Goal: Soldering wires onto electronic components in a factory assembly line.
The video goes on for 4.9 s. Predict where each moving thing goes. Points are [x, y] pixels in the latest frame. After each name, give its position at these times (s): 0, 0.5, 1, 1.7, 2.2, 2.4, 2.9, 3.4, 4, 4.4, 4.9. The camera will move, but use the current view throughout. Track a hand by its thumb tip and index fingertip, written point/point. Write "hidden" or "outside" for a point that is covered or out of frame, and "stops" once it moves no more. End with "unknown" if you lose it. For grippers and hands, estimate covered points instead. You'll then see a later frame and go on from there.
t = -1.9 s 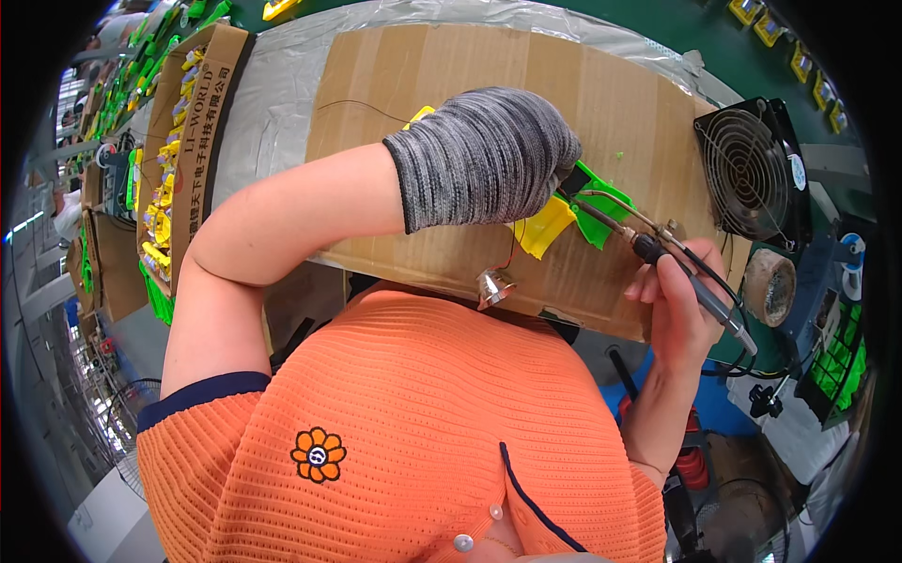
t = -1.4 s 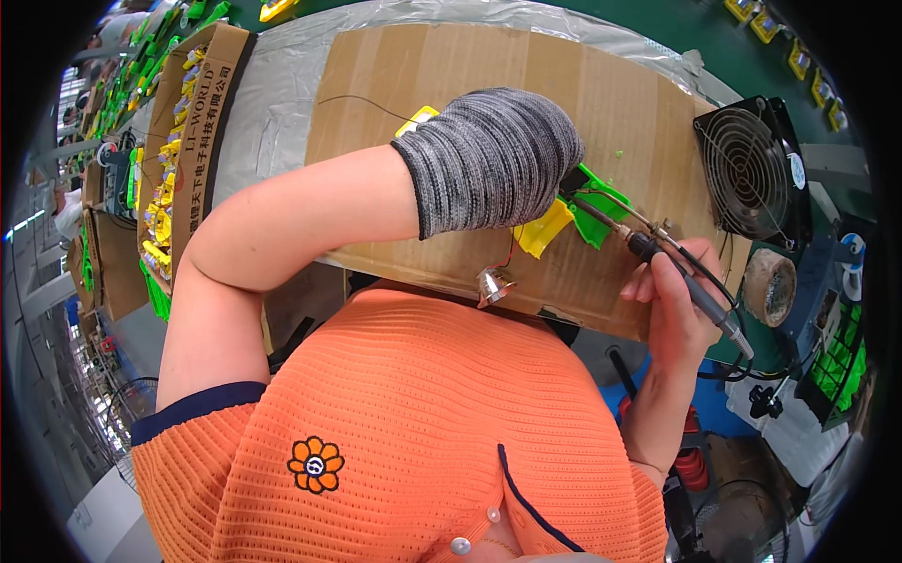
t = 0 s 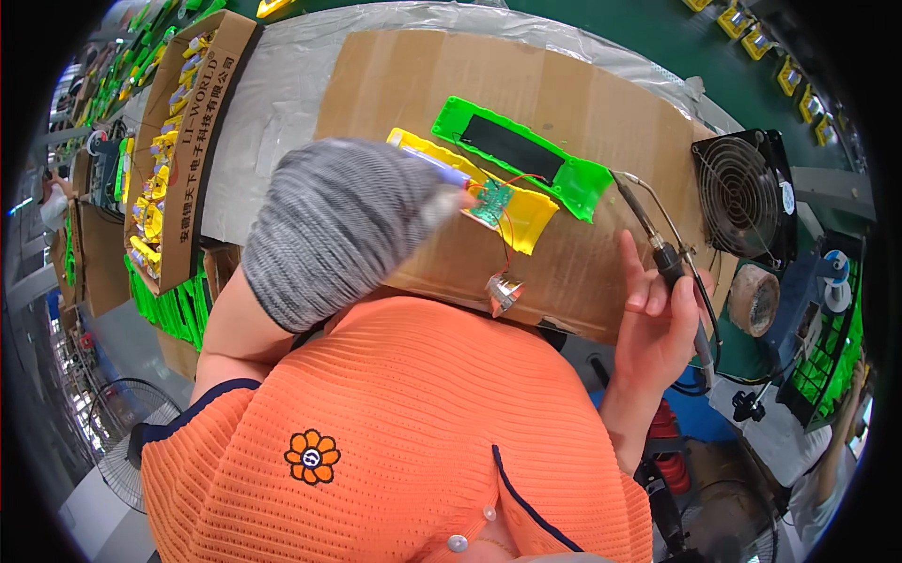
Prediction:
soldering iron: [669, 265] [612, 282] [588, 285] [582, 287] [662, 258] [672, 257] [671, 259] [670, 255] [679, 260] [681, 245] [679, 253]
green flashlight shell: [521, 155] [521, 155] [521, 155] [521, 155] [521, 155] [529, 168] outside outside stops
yellow flashlight shell with circuit board: [476, 190] [484, 205] [510, 209] [510, 211] [493, 210] [470, 192] outside outside stops
left hand: [451, 193]/[425, 180] [453, 198]/[474, 185] [468, 205]/[475, 195] [466, 207]/[473, 197] [464, 183]/[478, 169] [487, 150]/[521, 122] outside unknown
right hand: [688, 281]/[689, 268] [634, 290]/[634, 285] [600, 291]/[613, 287] [584, 292]/[601, 290] [680, 274]/[672, 277] [684, 273]/[681, 274] [680, 270]/[679, 278] [677, 268]/[679, 275] [687, 265]/[678, 279] [697, 256]/[672, 272] [698, 267]/[678, 257]

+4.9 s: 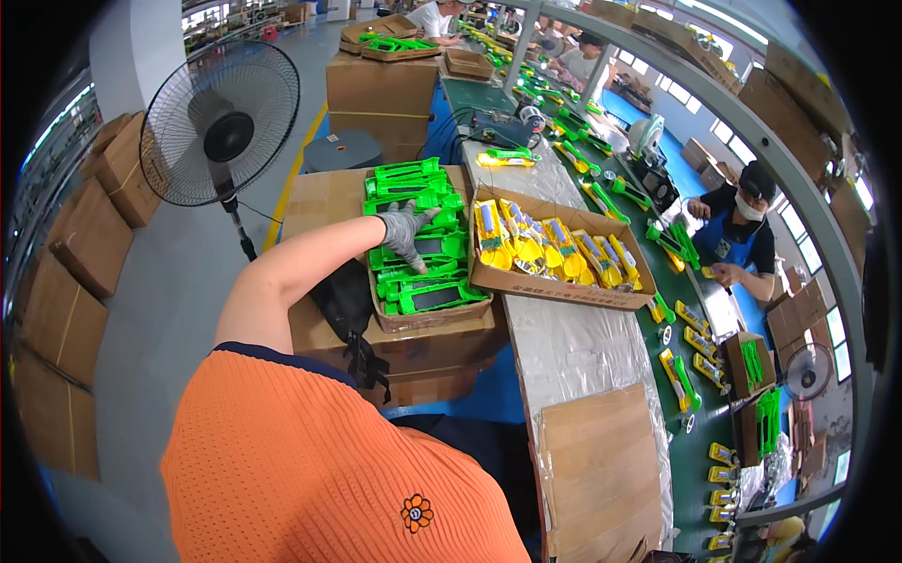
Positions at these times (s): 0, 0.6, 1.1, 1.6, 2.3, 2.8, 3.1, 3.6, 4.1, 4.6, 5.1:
green flashlight shell: hidden [423, 208] [533, 224] [640, 469] [645, 468] [602, 492] [611, 486] stops
green flashlight shell: hidden [422, 218] [529, 234] [627, 469] [627, 460] stops
stack of green flashlight shells: [416, 218] [421, 193] [545, 213] [643, 470] [648, 471] stops
yellow flashlight shell with circuit board: hidden hidden hidden [720, 355] [720, 355] [720, 355] [720, 355] [720, 355] [720, 355] [691, 321] [714, 300]
left hand: [420, 272]/[438, 205] [412, 259]/[418, 209] [512, 259]/[535, 209] [634, 479]/[642, 460] [661, 475]/[664, 466] [590, 493]/[594, 500] [722, 416]/[729, 410] [685, 452]/[689, 451] [703, 433]/[705, 433] [704, 322]/[702, 316] [712, 317]/[712, 301]

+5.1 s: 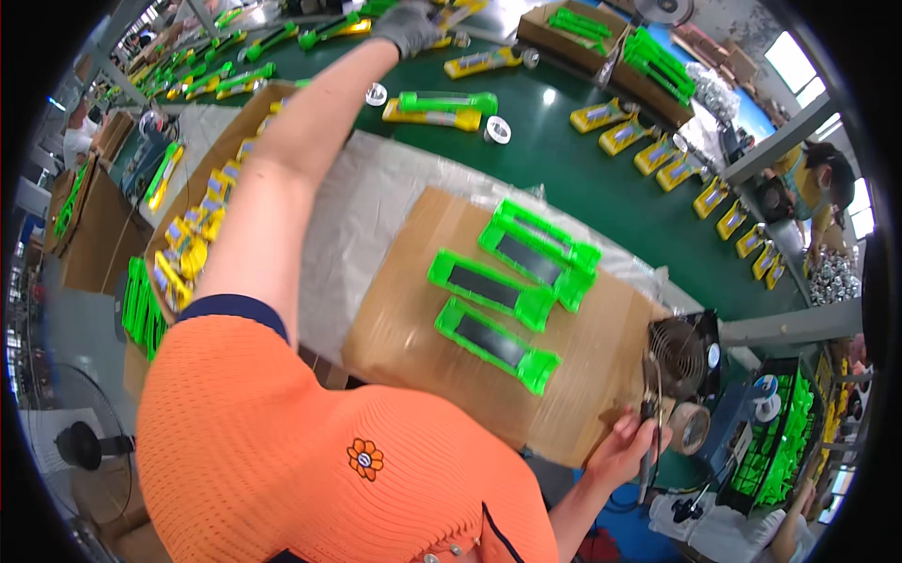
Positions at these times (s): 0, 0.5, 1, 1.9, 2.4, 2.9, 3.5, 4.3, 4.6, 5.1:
soldering iron: [648, 414] [597, 389] [560, 441] [534, 422] [554, 430] [611, 430] [575, 384] [571, 408] [569, 407] [586, 412]
green flashlight shell: [495, 345] [495, 345] [495, 345] [495, 345] [495, 345] [502, 341] [508, 353] [528, 379] stops
yellow flashlight shell with circuit board: [448, 17] [463, 374] [474, 380] [473, 381] [471, 382] stops
left hand: [454, 33]/[440, 22] [426, 369]/[458, 356] [460, 380]/[466, 375] [455, 374]/[457, 364] [454, 372]/[458, 364] [515, 402]/[524, 390] [469, 330]/[476, 323] [490, 357]/[488, 353] stops
right hand: [651, 423]/[649, 429] [604, 398]/[606, 395] [570, 449]/[574, 444] [540, 426]/[550, 422] [564, 437]/[573, 430] [625, 438]/[619, 437] [584, 393]/[590, 385] [578, 409]/[586, 407] [576, 407]/[582, 407] [596, 417]/[603, 410]

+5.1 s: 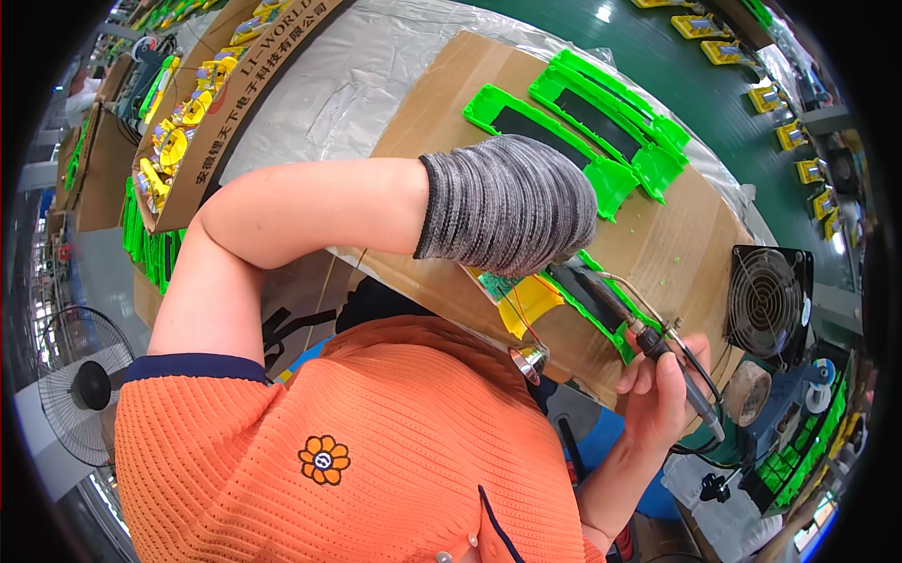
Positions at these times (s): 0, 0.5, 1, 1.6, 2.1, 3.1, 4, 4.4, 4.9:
soldering iron: [654, 346] [667, 369] [658, 353] [669, 373] [662, 363] [669, 380] [680, 372] [679, 371] [696, 326]
green flashlight shell: [586, 291] [588, 291] [599, 283] [605, 311] [612, 321] [612, 321] [612, 321] [615, 322] [629, 276]
yellow flashlight shell with circuit board: [505, 286] [505, 286] [536, 305] [556, 331] [556, 331] [556, 331] [556, 331] [556, 332] [561, 285]
left hand: [535, 247]/[531, 245] [543, 251]/[544, 246] [555, 305]/[572, 297] [564, 291]/[571, 280] [578, 306]/[579, 292] [569, 294]/[577, 284] [567, 295]/[573, 279] [572, 292]/[575, 279] [572, 247]/[573, 234]
right hand: [667, 357]/[674, 347] [682, 382]/[683, 372] [675, 372]/[676, 356] [681, 380]/[692, 376] [667, 367]/[679, 366] [688, 389]/[684, 393] [688, 379]/[690, 380] [696, 385]/[683, 373] [713, 341]/[696, 344]

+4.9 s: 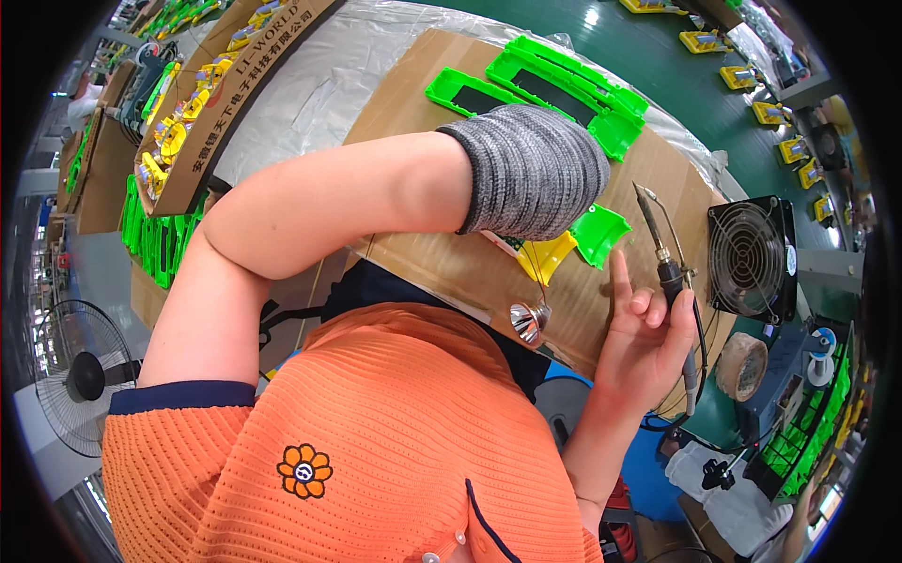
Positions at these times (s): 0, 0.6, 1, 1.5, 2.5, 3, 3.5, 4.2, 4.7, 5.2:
soldering iron: [672, 283] [675, 306] [647, 324] [617, 328] [592, 321] [617, 326] [669, 326] [675, 341] [674, 342] [682, 342]
green flashlight shell: [589, 228] [530, 181] [530, 181] [530, 181] [530, 181] [530, 181] [550, 199] [562, 5] outside outside
yellow flashlight shell with circuit board: [524, 246] [525, 244] [525, 244] [516, 235] [520, 237] [516, 236] [500, 227] [562, 27] outside outside
left hand: [534, 210]/[535, 199] [523, 200]/[548, 196] [393, 197]/[425, 194] [477, 233]/[491, 226] [486, 234]/[494, 216] [483, 233]/[491, 217] [488, 187]/[521, 148] [492, 34]/outside outside outside
right hand: [692, 298]/[674, 300] [692, 324]/[686, 322] [665, 339]/[662, 337] [634, 345]/[637, 336] [602, 325]/[617, 329] [624, 333]/[633, 331] [682, 341]/[678, 345] [686, 353]/[683, 352] [690, 359]/[662, 361] [691, 352]/[688, 341]

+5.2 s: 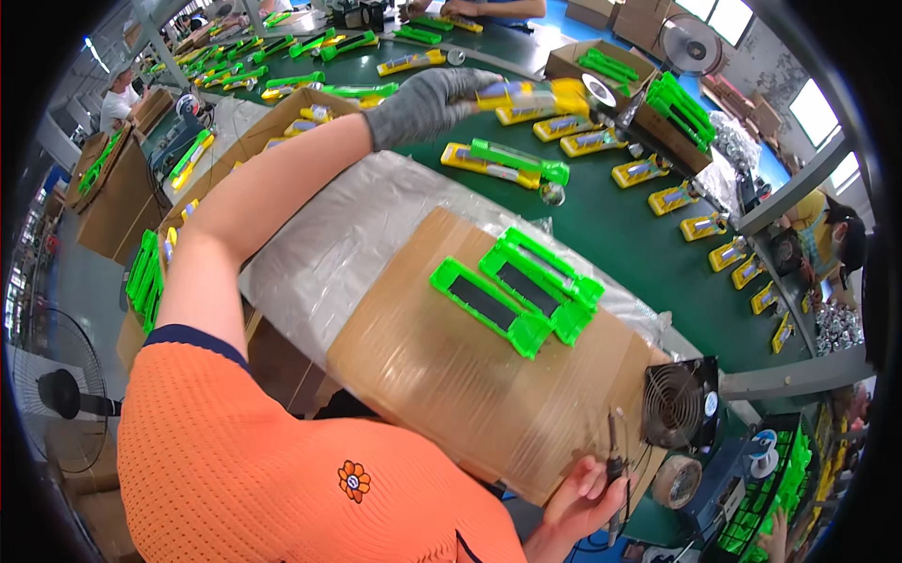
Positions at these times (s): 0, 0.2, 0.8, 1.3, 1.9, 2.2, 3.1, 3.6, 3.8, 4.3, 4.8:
soldering iron: [616, 472] [620, 470] [589, 492] [548, 440] [536, 430] [536, 428] [616, 449] [571, 408] [575, 428] [576, 429] [561, 425]
green flashlight shell: [489, 305] [489, 305] [489, 305] [489, 305] [489, 305] [489, 305] [492, 329] [508, 367] [519, 392] stops
yellow flashlight shell with circuit board: [524, 97] [479, 353] [453, 385] [457, 385] stops
left hand: [473, 112]/[498, 88] [430, 308]/[475, 304] [440, 366]/[461, 368] [460, 377]/[467, 372] [460, 373]/[459, 362] [461, 372]/[460, 361] [532, 393]/[541, 389] [471, 335]/[479, 332] [494, 366]/[496, 360] [488, 366]/[484, 357] [489, 361]/[487, 350]
right hand: [623, 478]/[621, 471] [627, 477]/[628, 468] [601, 504]/[597, 498] [559, 446]/[567, 443] [544, 434]/[556, 435] [545, 432]/[556, 434] [628, 461]/[621, 462] [579, 417]/[587, 415] [582, 434]/[592, 430] [583, 438]/[591, 431] [571, 428]/[579, 428]

